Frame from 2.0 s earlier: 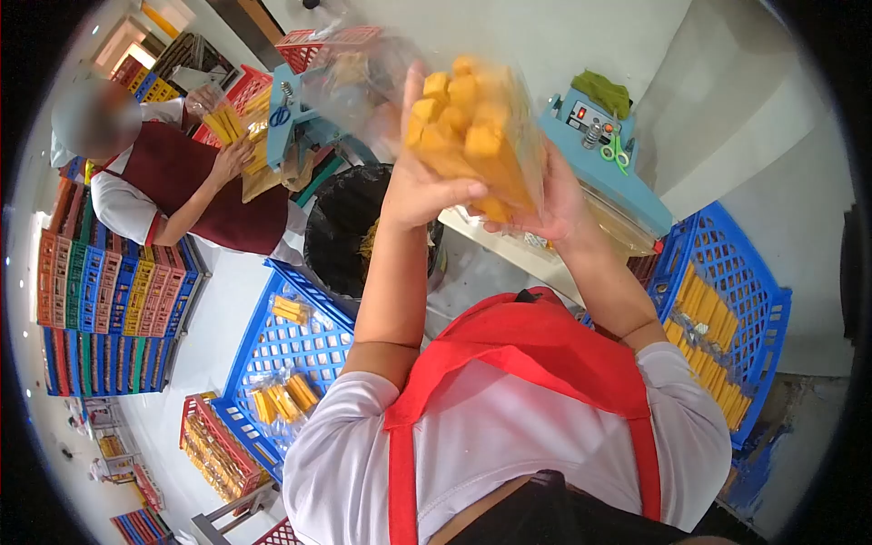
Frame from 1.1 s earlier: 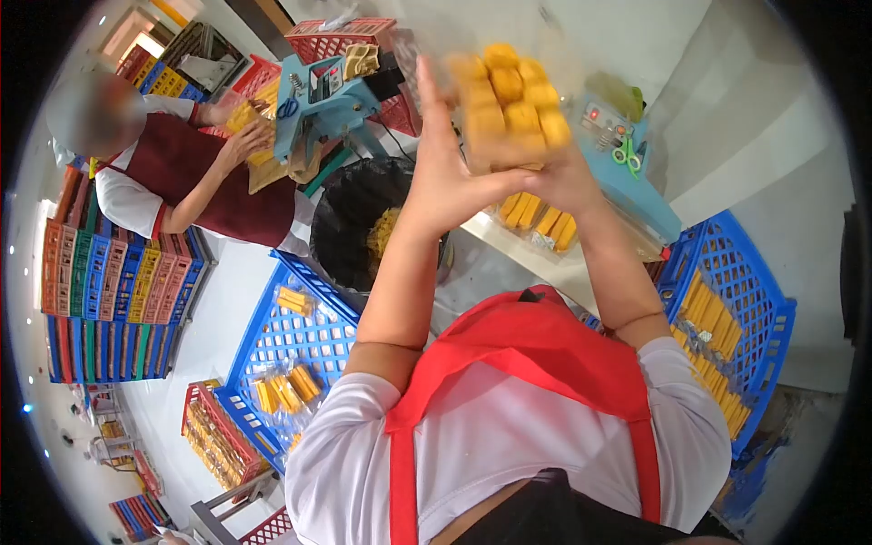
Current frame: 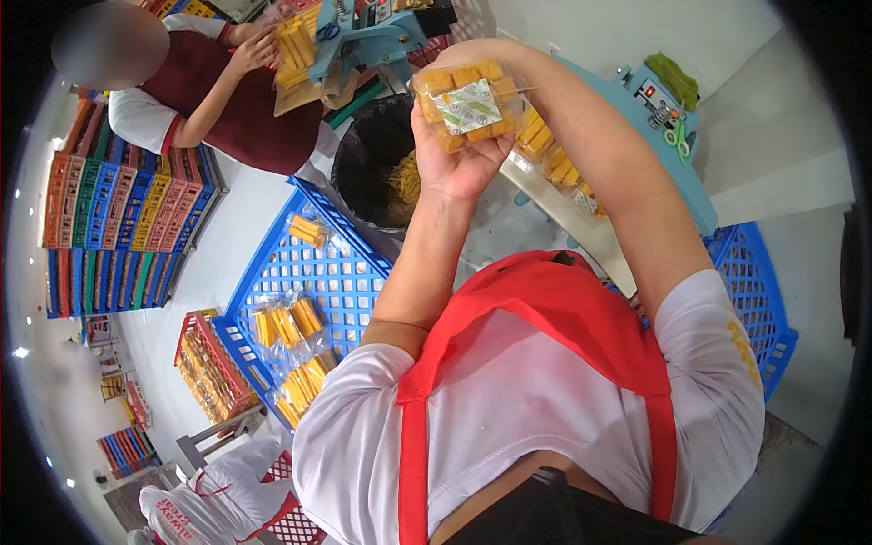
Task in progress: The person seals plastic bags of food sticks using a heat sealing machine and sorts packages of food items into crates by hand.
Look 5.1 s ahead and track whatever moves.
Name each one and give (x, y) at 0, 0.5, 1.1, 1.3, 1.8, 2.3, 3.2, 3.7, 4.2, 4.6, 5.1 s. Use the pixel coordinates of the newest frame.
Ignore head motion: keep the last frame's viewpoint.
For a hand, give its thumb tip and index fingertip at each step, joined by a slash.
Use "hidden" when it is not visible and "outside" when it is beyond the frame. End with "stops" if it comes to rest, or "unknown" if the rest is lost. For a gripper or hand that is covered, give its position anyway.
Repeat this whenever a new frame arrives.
clear bag of yellow food sticks: (466, 104) (552, 109) (707, 257) (687, 256) (681, 261) (664, 261) (662, 261) (658, 266) (660, 264) (693, 246) (708, 165)
left hand: (415, 93)/(466, 69) (512, 83)/(548, 65) (701, 256)/(719, 232) (688, 245)/(699, 228) (683, 235)/(681, 237) (686, 227)/(690, 219) (673, 222)/(677, 221) (679, 237)/(681, 234) (679, 239)/(684, 238) (698, 195)/(703, 189) (669, 111)/(706, 148)
right hand: (413, 76)/(425, 97) (565, 39)/(555, 15) (721, 272)/(731, 250) (711, 265)/(715, 247) (701, 272)/(697, 264) (691, 245)/(690, 241) (697, 245)/(703, 235) (682, 250)/(677, 244) (678, 248)/(673, 240) (727, 233)/(721, 219) (719, 165)/(704, 147)

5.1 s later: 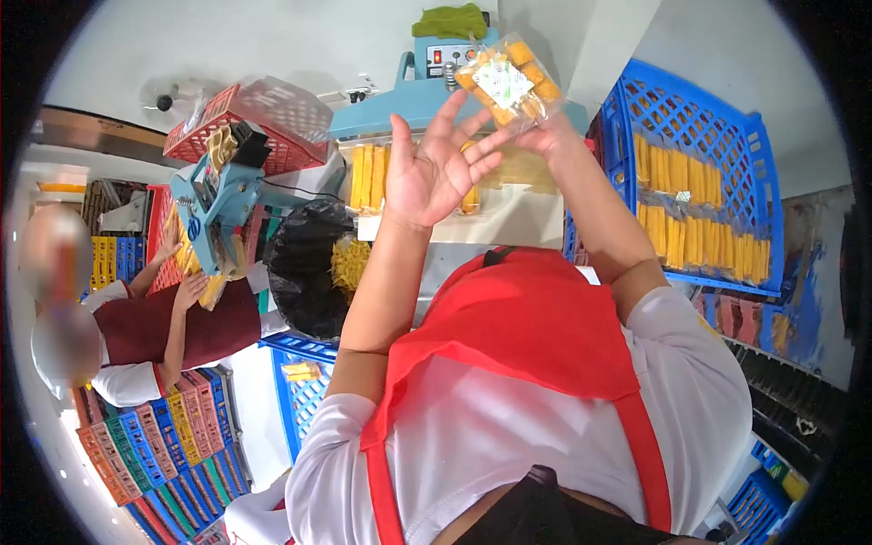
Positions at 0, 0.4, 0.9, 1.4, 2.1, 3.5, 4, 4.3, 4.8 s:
clear bag of yellow food sticks: (510, 84) (430, 78) (344, 84) (315, 153) (371, 133) (547, 212) (547, 209) (552, 212) (552, 220)
left hand: (387, 114)/(465, 91) (312, 137)/(385, 98) (243, 178)/(288, 130) (342, 151)/(290, 106) (351, 130)/(311, 95) (528, 175)/(532, 171) (532, 163)/(531, 156) (544, 174)/(554, 172) (558, 181)/(566, 172)
right hand: (518, 75)/(492, 72) (457, 53)/(426, 54) (382, 23)/(368, 32) (322, 57)/(324, 61) (411, 89)/(373, 95) (565, 176)/(561, 159) (574, 168)/(578, 151) (575, 173)/(574, 157) (574, 184)/(566, 183)

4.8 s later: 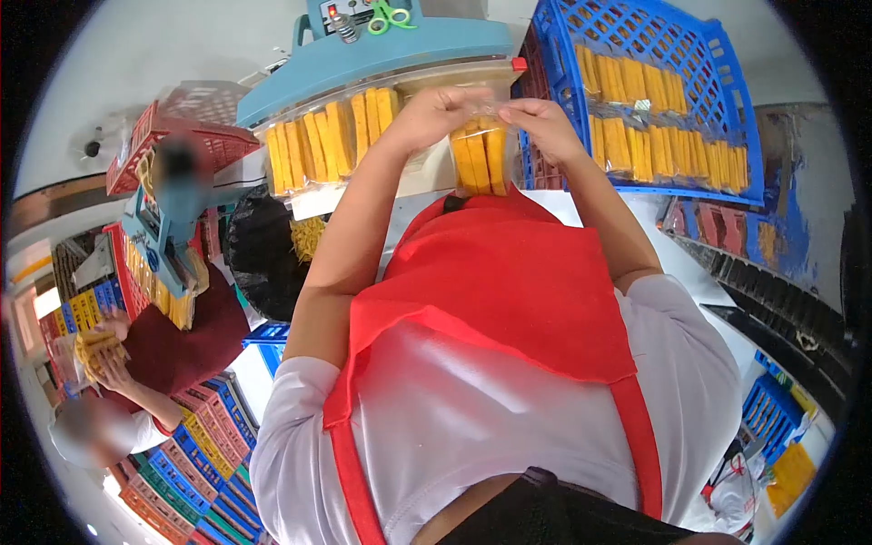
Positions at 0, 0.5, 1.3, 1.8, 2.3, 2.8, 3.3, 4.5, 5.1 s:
clear bag of yellow food sticks: (480, 157) (479, 135) (444, 112) (422, 118) (422, 120) (406, 131) stops
clear bag of yellow food sticks: hidden hidden hidden hidden (395, 348) (395, 348) (401, 342) (247, 361) (168, 325)
left hand: (480, 112)/(489, 99) (467, 97)/(463, 87) (415, 148)/(403, 127) (317, 294)/(310, 285) (371, 358)/(366, 358) (408, 360)/(398, 372) (426, 345)/(407, 360) (164, 420)/(164, 392) (159, 368)/(141, 359)
right hand: (502, 110)/(494, 111) (493, 84)/(490, 85) (450, 90)/(453, 77) (431, 92)/(430, 83) (434, 91)/(436, 79) (431, 92)/(433, 85) (393, 73)/(401, 64) (237, 331)/(239, 358) (168, 283)/(164, 289)

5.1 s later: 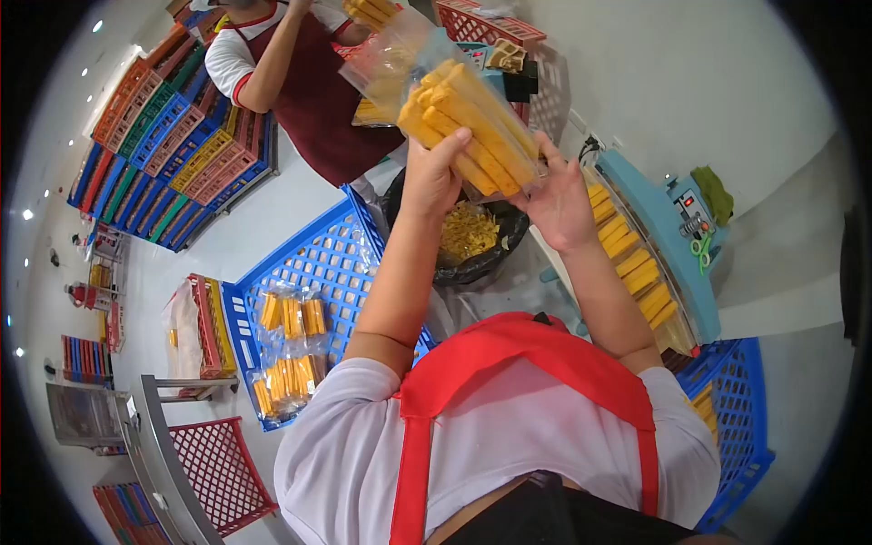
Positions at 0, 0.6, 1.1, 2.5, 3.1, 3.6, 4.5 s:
clear bag of yellow food sticks: (467, 129) (502, 126) (521, 119) (476, 163) (498, 171) (496, 167) (542, 175)
left hand: (467, 132)/(440, 95) (514, 147)/(465, 91) (522, 141)/(484, 81) (425, 173)/(394, 104) (460, 190)/(428, 101) (461, 187)/(423, 96) (544, 207)/(512, 125)
right hand: (570, 158)/(533, 137) (587, 150)/(558, 124) (557, 151)/(523, 142) (628, 171)/(622, 144) (565, 177)/(553, 152) (557, 165)/(548, 146) (527, 130)/(528, 128)

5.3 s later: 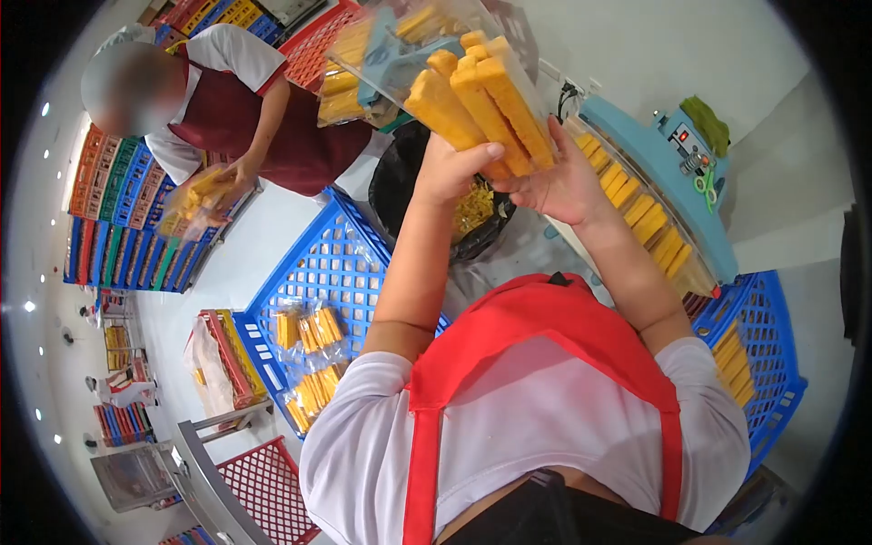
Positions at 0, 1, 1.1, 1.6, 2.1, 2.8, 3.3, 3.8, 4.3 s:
clear bag of yellow food sticks: (481, 109) (533, 116) (536, 125) (530, 136) (477, 158) (518, 163) (645, 170) (679, 203) (639, 188)
left hand: (498, 147)/(490, 90) (523, 186)/(491, 78) (516, 187)/(498, 97) (509, 171)/(497, 106) (428, 159)/(474, 121) (481, 136)/(531, 129) (634, 155)/(637, 110) (680, 168)/(687, 165) (628, 120)/(633, 107)
right hand: (559, 118)/(500, 128) (549, 174)/(531, 110) (544, 185)/(525, 127) (528, 200)/(518, 110) (485, 125)/(470, 55) (519, 88)/(500, 74) (661, 185)/(659, 142) (702, 204)/(700, 172) (683, 195)/(655, 161)

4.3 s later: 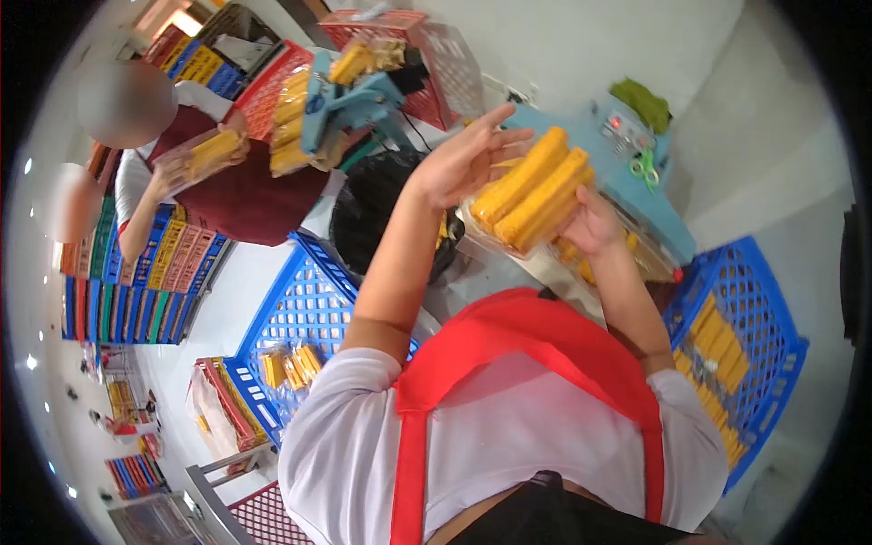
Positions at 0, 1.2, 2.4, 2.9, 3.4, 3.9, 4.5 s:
clear bag of yellow food sticks: (533, 192) (402, 148) (399, 120) (484, 149) (514, 139) (537, 151) (514, 174)
left hand: (487, 131)/(514, 112) (370, 168)/(335, 104) (361, 154)/(350, 115) (492, 173)/(488, 113) (512, 161)/(506, 118) (530, 158)/(509, 124) (500, 125)/(501, 114)
right hand: (581, 187)/(550, 159) (490, 162)/(467, 135) (480, 116)/(475, 94) (464, 87)/(463, 81) (519, 152)/(526, 123) (550, 150)/(565, 127) (543, 131)/(540, 130)

